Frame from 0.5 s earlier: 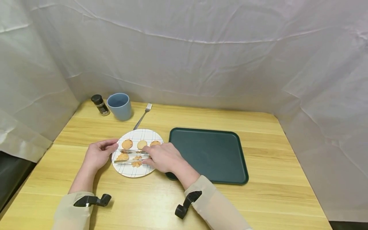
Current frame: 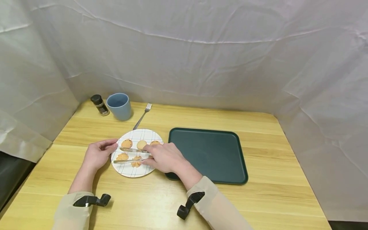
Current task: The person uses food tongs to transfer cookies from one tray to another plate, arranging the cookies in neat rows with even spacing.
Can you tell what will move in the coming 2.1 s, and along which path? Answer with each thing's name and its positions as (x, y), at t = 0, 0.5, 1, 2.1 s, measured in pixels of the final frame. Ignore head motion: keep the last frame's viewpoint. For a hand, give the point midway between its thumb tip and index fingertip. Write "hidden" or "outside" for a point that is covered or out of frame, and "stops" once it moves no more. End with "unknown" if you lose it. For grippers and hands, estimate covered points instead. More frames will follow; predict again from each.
metal food tongs: (140, 155) (157, 148) (184, 144) (249, 136)
right hand: (144, 156) (162, 150) (187, 147) (248, 139)

